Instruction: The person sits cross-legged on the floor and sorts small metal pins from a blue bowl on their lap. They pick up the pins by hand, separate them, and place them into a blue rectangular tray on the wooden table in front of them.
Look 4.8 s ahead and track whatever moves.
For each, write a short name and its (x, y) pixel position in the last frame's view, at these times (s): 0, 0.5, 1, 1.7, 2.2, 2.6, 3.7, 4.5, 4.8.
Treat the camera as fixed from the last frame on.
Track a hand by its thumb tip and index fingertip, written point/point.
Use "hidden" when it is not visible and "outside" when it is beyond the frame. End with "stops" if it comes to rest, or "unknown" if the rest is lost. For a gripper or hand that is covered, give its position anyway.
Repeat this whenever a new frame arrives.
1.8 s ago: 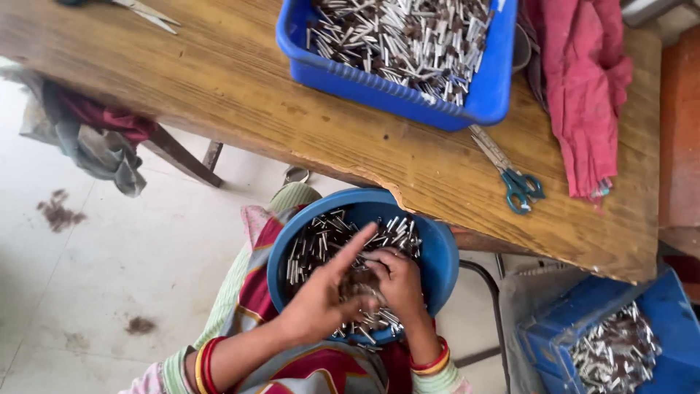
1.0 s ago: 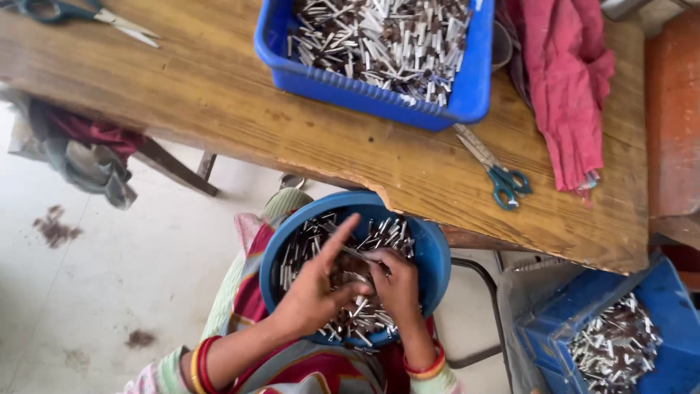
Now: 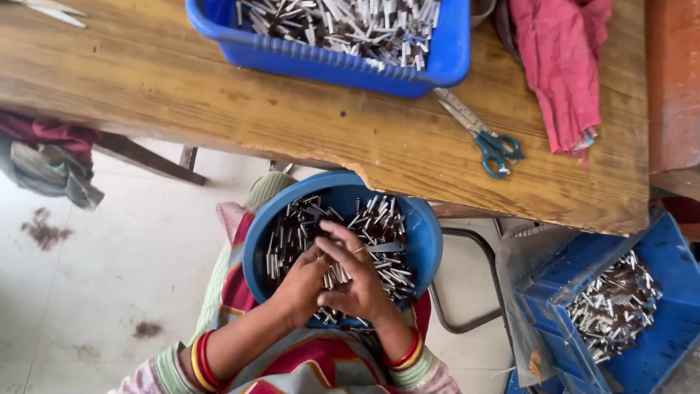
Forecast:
grey metal comb: (370, 246) (370, 246) (370, 246) (370, 246) (370, 246) (363, 249) (348, 255) (351, 251) (348, 263)
bunch of metal pins with brown bristles: (335, 275) (332, 281) (319, 264) (319, 239) (325, 296) (312, 260) (321, 256) (320, 252) (322, 250)
thick metal pin with brown bristles: hidden hidden hidden (353, 236) (406, 142) stops
left hand: (334, 253)/(344, 244) (347, 277)/(352, 251) (325, 246)/(330, 230) (312, 225)/(317, 216) (330, 288)/(337, 265) (314, 242)/(316, 230) (336, 271)/(314, 202) (338, 269)/(315, 198) (338, 264)/(320, 198)
right hand: (321, 294)/(319, 237) (314, 315)/(348, 227) (358, 257)/(349, 240) (379, 251)/(382, 250) (307, 324)/(297, 269) (354, 244)/(345, 229) (355, 250)/(345, 241) (352, 244)/(347, 237) (356, 249)/(354, 245)

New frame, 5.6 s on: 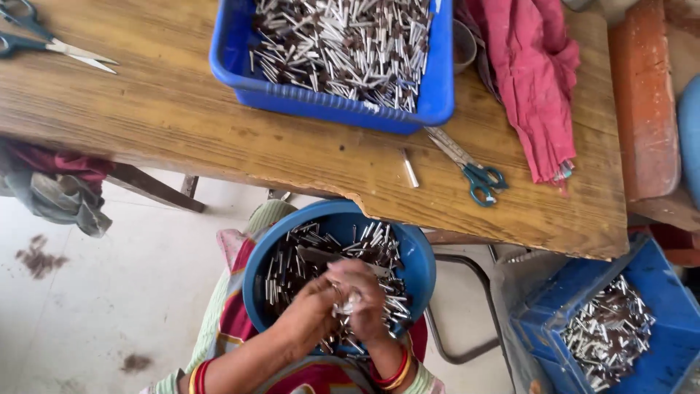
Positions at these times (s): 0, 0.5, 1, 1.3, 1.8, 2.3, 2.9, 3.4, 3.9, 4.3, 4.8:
grey metal comb: (339, 260) (339, 260) (352, 290) (342, 298) (351, 276) (343, 266) (352, 267) (349, 263) (348, 265) (339, 260) (339, 260)
bunch of metal pins with brown bristles: (346, 302) (320, 318) (319, 279) (318, 279) (317, 278) (332, 286) (327, 282) (337, 289) (335, 288) (345, 316) (316, 327)
left hand: (346, 287)/(352, 274) (329, 309)/(337, 284) (327, 281)/(325, 242) (329, 291)/(303, 231) (332, 296)/(312, 225) (348, 305)/(330, 230) (342, 303)/(329, 229) (355, 311)/(341, 232) (350, 307)/(337, 228) (341, 297)/(353, 281) (326, 316)/(334, 295)
right hand: (361, 307)/(340, 279) (300, 330)/(296, 282) (362, 280)/(360, 275) (360, 276)/(351, 272) (359, 273)/(354, 268) (363, 268)/(357, 264) (367, 272)/(359, 265) (364, 265)/(357, 260) (364, 263)/(355, 259) (335, 328)/(322, 289) (302, 349)/(288, 295)

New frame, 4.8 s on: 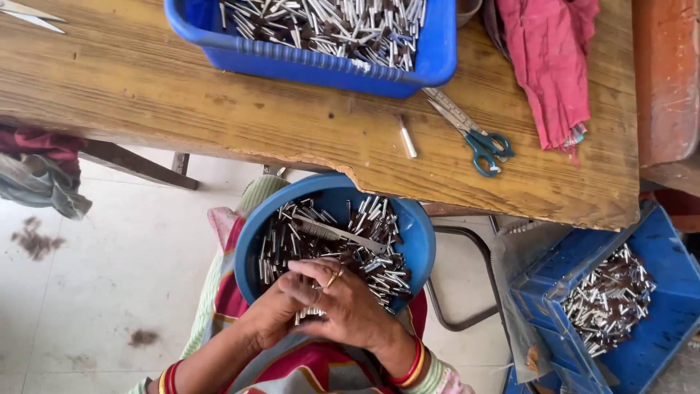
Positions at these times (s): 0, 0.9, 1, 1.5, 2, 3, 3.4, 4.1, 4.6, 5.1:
grey metal comb: (339, 233) (347, 243) (318, 268) (337, 274) (343, 249) (344, 240) (345, 237) (336, 229) (329, 266) (336, 275)
bunch of metal pins with brown bristles: (310, 306) (301, 262) (303, 261) (312, 259) (317, 266) (319, 255) (319, 293) (300, 267) (309, 261) (309, 263)
left hand: (321, 295)/(329, 273) (311, 258)/(311, 220) (320, 274)/(305, 215) (321, 279)/(307, 210) (333, 283)/(312, 206) (329, 250)/(324, 234) (325, 274)/(332, 256) (310, 261)/(314, 229) (331, 282)/(303, 204) (325, 279)/(297, 204)
right hand: (295, 330)/(277, 277) (359, 256)/(357, 250) (352, 264)/(336, 260) (360, 260)/(350, 260) (351, 255)/(348, 249) (315, 273)/(334, 227) (293, 330)/(304, 253) (346, 245)/(340, 236) (350, 259)/(338, 260) (347, 261)/(342, 257)

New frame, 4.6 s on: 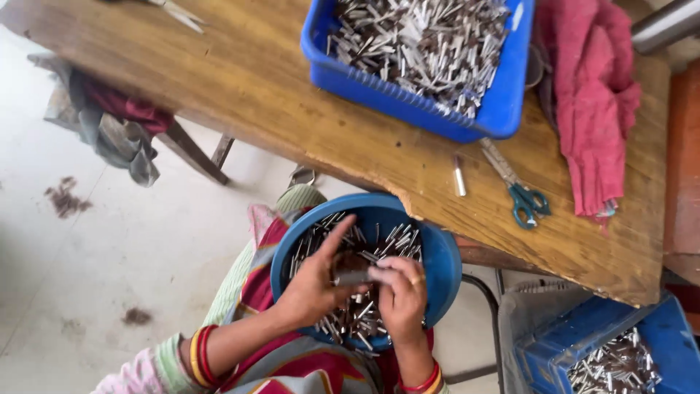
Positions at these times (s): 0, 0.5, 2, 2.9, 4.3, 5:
grey metal comb: (363, 277) (368, 287) (377, 276) hidden (384, 264) (384, 264)
bunch of metal pins with brown bristles: (349, 268) (347, 271) (358, 270) (566, 296) hidden hidden
thick metal pin with brown bristles: (458, 177) (458, 177) (458, 177) hidden (434, 175) (436, 176)
left hand: (365, 292)/(352, 216) (360, 288)/(344, 216) (377, 293)/(363, 212) (567, 300)/(547, 260) (366, 253)/(387, 235) (418, 189)/(427, 176)
right hand: (382, 275)/(373, 273) (378, 277)/(376, 271) (389, 271)/(384, 268) outside (439, 174)/(431, 167) (436, 176)/(431, 171)

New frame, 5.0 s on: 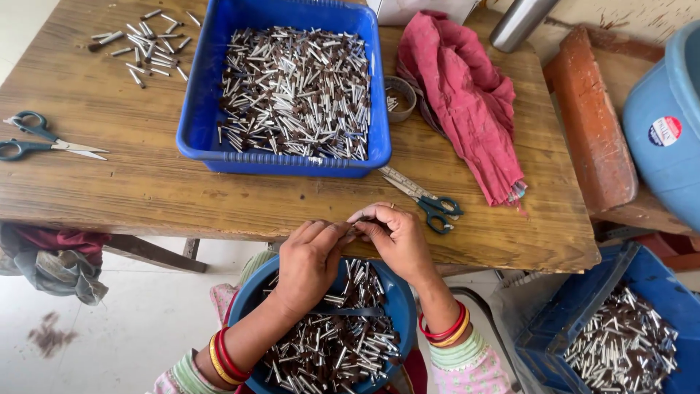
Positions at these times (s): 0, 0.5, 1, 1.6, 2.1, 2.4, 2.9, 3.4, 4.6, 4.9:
grey metal comb: (350, 312) (350, 312) (350, 312) (350, 312) (329, 310) (318, 310) (322, 278) hidden hidden hidden
thick metal pin with brown bristles: (359, 223) (359, 226) (358, 224) (354, 299) (327, 318) hidden hidden hidden hidden hidden
thick metal pin with brown bristles: (341, 233) (343, 237) (333, 241) (300, 286) (311, 321) hidden hidden hidden hidden hidden
left hand: (344, 240)/(347, 226) (342, 242)/(347, 229) (333, 239)/(334, 230) (314, 313)/(315, 313) (324, 329)/(328, 323) (280, 341)/(293, 303) (296, 308)/(300, 300) (322, 306)/(332, 301) (326, 315)/(331, 291) (332, 325)/(337, 309)
right hand: (361, 223)/(354, 219) (362, 224)/(355, 222) (360, 220)/(355, 219) (362, 292)/(354, 292) (330, 315)/(324, 311) (337, 317)/(336, 301) (343, 284)/(341, 269) (331, 290)/(334, 278) (296, 356)/(290, 286) (300, 352)/(292, 289)

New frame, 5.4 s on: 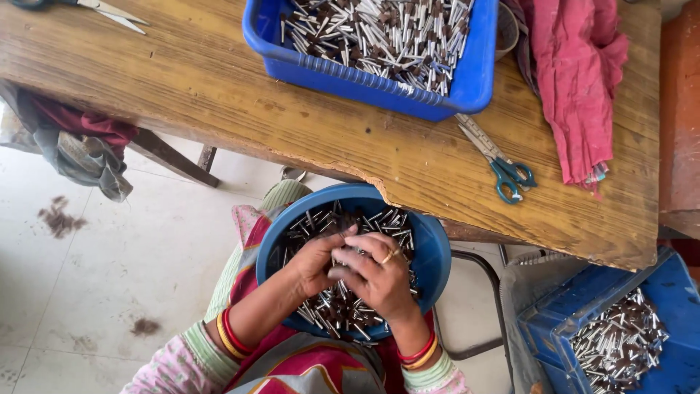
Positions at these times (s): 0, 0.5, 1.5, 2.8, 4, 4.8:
bunch of metal pins with brown bristles: (342, 252) (345, 246) (343, 263) (338, 271) (358, 280) (391, 266)
left hand: (346, 230)/(357, 232) (341, 227)/(353, 225) (340, 243)/(351, 240) (349, 259)/(360, 244) (352, 300)/(361, 232) (328, 288)/(355, 257)
right hand: (333, 269)/(339, 252) (365, 245)/(365, 226) (334, 279)/(337, 265) (368, 261)/(367, 251) (336, 295)/(351, 265) (419, 249)/(411, 271)

